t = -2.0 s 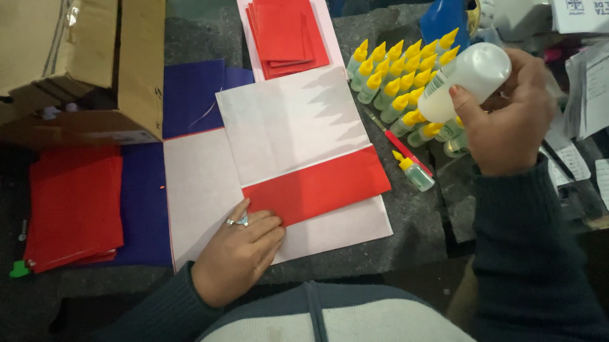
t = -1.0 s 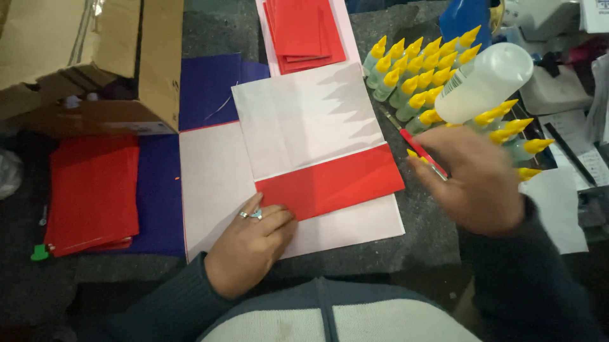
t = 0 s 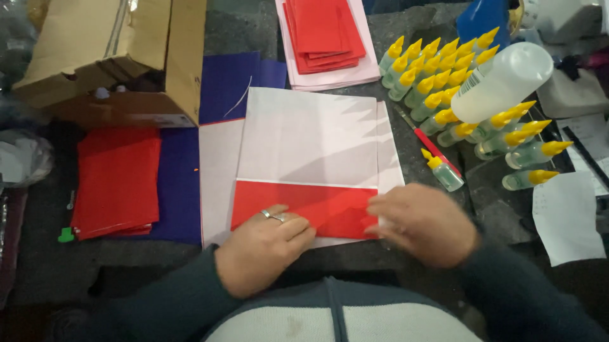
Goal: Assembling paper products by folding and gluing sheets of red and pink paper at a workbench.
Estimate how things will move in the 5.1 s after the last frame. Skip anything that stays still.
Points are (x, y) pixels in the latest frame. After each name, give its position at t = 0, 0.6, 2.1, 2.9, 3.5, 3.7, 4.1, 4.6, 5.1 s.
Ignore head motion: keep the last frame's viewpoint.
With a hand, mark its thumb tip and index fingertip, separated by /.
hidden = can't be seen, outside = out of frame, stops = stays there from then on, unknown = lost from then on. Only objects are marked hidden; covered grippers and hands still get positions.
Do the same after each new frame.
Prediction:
folded red paper sheet with pale pink back: (308, 163) (307, 167) (321, 177) (304, 175) (302, 173) stops
left hand: (299, 250)/(306, 238) (285, 263)/(293, 246) (274, 178)/(273, 152) (321, 162)/(318, 170) (309, 166)/(294, 171) (308, 168)/(295, 171) (305, 166)/(295, 171) (305, 167)/(296, 170) (306, 158)/(285, 156)
right hand: (374, 236)/(371, 216) (324, 105)/(334, 91) (383, 187)/(401, 143) (356, 128)/(362, 101) (335, 112)/(339, 112) (332, 113)/(336, 112) (329, 114)/(333, 112) stops

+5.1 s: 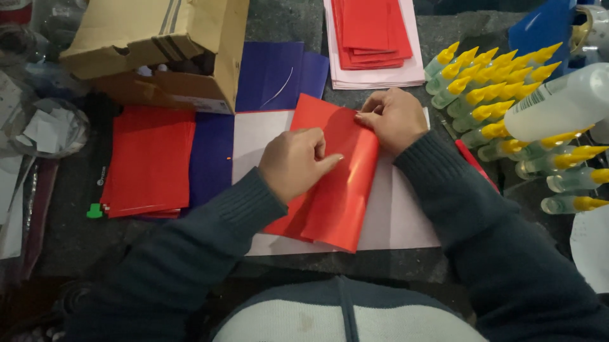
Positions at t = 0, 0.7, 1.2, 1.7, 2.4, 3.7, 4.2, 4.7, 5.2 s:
left hand: (337, 160)/(316, 155) (327, 143)/(335, 122) (327, 148)/(339, 127) (329, 147)/(338, 127) (327, 147)/(337, 128) (332, 153)/(335, 130) (335, 162)/(336, 129) stops
right hand: (359, 118)/(365, 114) (359, 119)/(364, 113) (358, 119)/(366, 114) (357, 119)/(366, 115) (346, 177)/(345, 162) (336, 221)/(333, 198) (336, 222)/(344, 183) (334, 222)/(343, 182) (336, 201)/(357, 150)

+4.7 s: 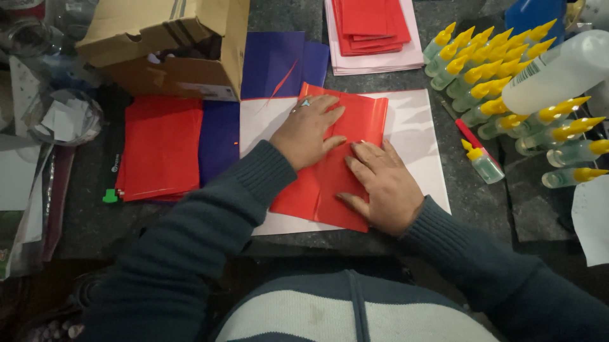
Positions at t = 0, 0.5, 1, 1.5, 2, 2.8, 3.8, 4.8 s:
left hand: (342, 141)/(341, 108) (342, 142)/(341, 108) (342, 142)/(340, 108) (341, 142)/(340, 109) (340, 138)/(339, 98) (343, 145)/(335, 88) (298, 251)/(321, 224) (316, 243)/(339, 212)
right hand: (342, 197)/(350, 158) (343, 178)/(362, 128) (354, 178)/(382, 121) (375, 259)/(371, 212) (364, 155)/(350, 137) (342, 139)/(339, 96) (339, 140)/(338, 97) (330, 154)/(329, 96)

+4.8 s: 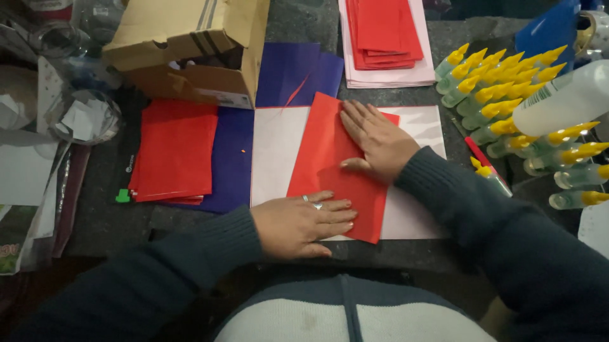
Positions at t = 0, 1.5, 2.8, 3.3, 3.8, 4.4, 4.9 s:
folded red paper sheet with pale pink back: (343, 167) (341, 168) (344, 168) (353, 169) (349, 65) (343, 41) (346, 40)
left hand: (327, 256)/(350, 225) (358, 167)/(330, 101) (306, 155)/(296, 126) (322, 156)/(320, 146) (308, 55)/(302, 41) (332, 67)/(329, 63) (342, 95)/(331, 74)
right hand: (343, 168)/(344, 112) (350, 175)/(383, 121) (388, 147)/(414, 117) (402, 175)/(414, 153) (425, 162)/(426, 146) (418, 166)/(419, 154) (418, 165)/(418, 156)

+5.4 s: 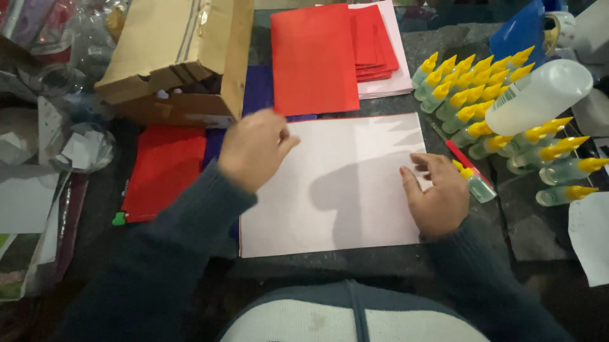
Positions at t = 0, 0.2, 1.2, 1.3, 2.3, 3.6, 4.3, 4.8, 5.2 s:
flat red paper sheet with pale pink back: (334, 183) (334, 183) (334, 183) (334, 183) (334, 183) (351, 183) (392, 169) (370, 175) (372, 174)
left hand: (296, 141)/(279, 143) (267, 177)/(252, 178) (276, 227)/(255, 182) (287, 256)/(279, 204) (291, 246)/(284, 240) (282, 273)/(293, 266) (394, 204)/(399, 201) (397, 173)/(391, 159) (390, 153)/(400, 133)
right hand: (406, 168)/(414, 157) (398, 185)/(422, 160) (400, 190)/(430, 165) (396, 196)/(425, 163) (417, 204)/(445, 185) (437, 197)/(437, 184) (431, 181)/(424, 162) (412, 180)/(430, 160) (414, 164)/(424, 160)

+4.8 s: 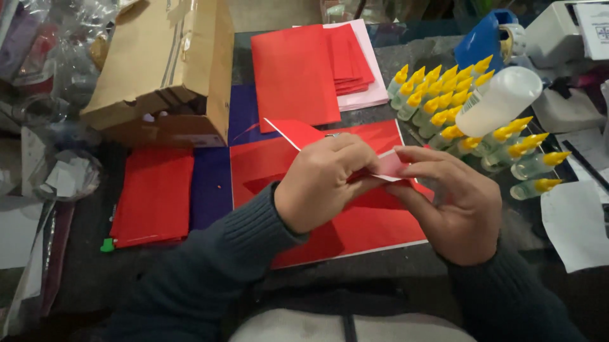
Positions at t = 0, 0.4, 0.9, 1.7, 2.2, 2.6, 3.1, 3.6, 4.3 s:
flat red paper sheet with pale pink back: (357, 185) (358, 182) (364, 184) (358, 167) (347, 158) (352, 167) (305, 168) (339, 174) (327, 197)
left hand: (380, 182)/(373, 170) (372, 164)/(379, 146) (368, 164)/(374, 151) (347, 140)/(351, 130) (332, 131)/(337, 122) (341, 154)/(350, 144) (375, 213)/(394, 196) (332, 229)/(341, 210) (299, 305)/(334, 283)
right hand: (394, 188)/(409, 168) (396, 173)/(404, 168) (394, 173)/(403, 166) (399, 180)/(401, 162) (406, 173)/(404, 164) (411, 174)/(415, 166) (399, 231)/(400, 178) (407, 195)/(412, 156) (402, 190)/(402, 168)

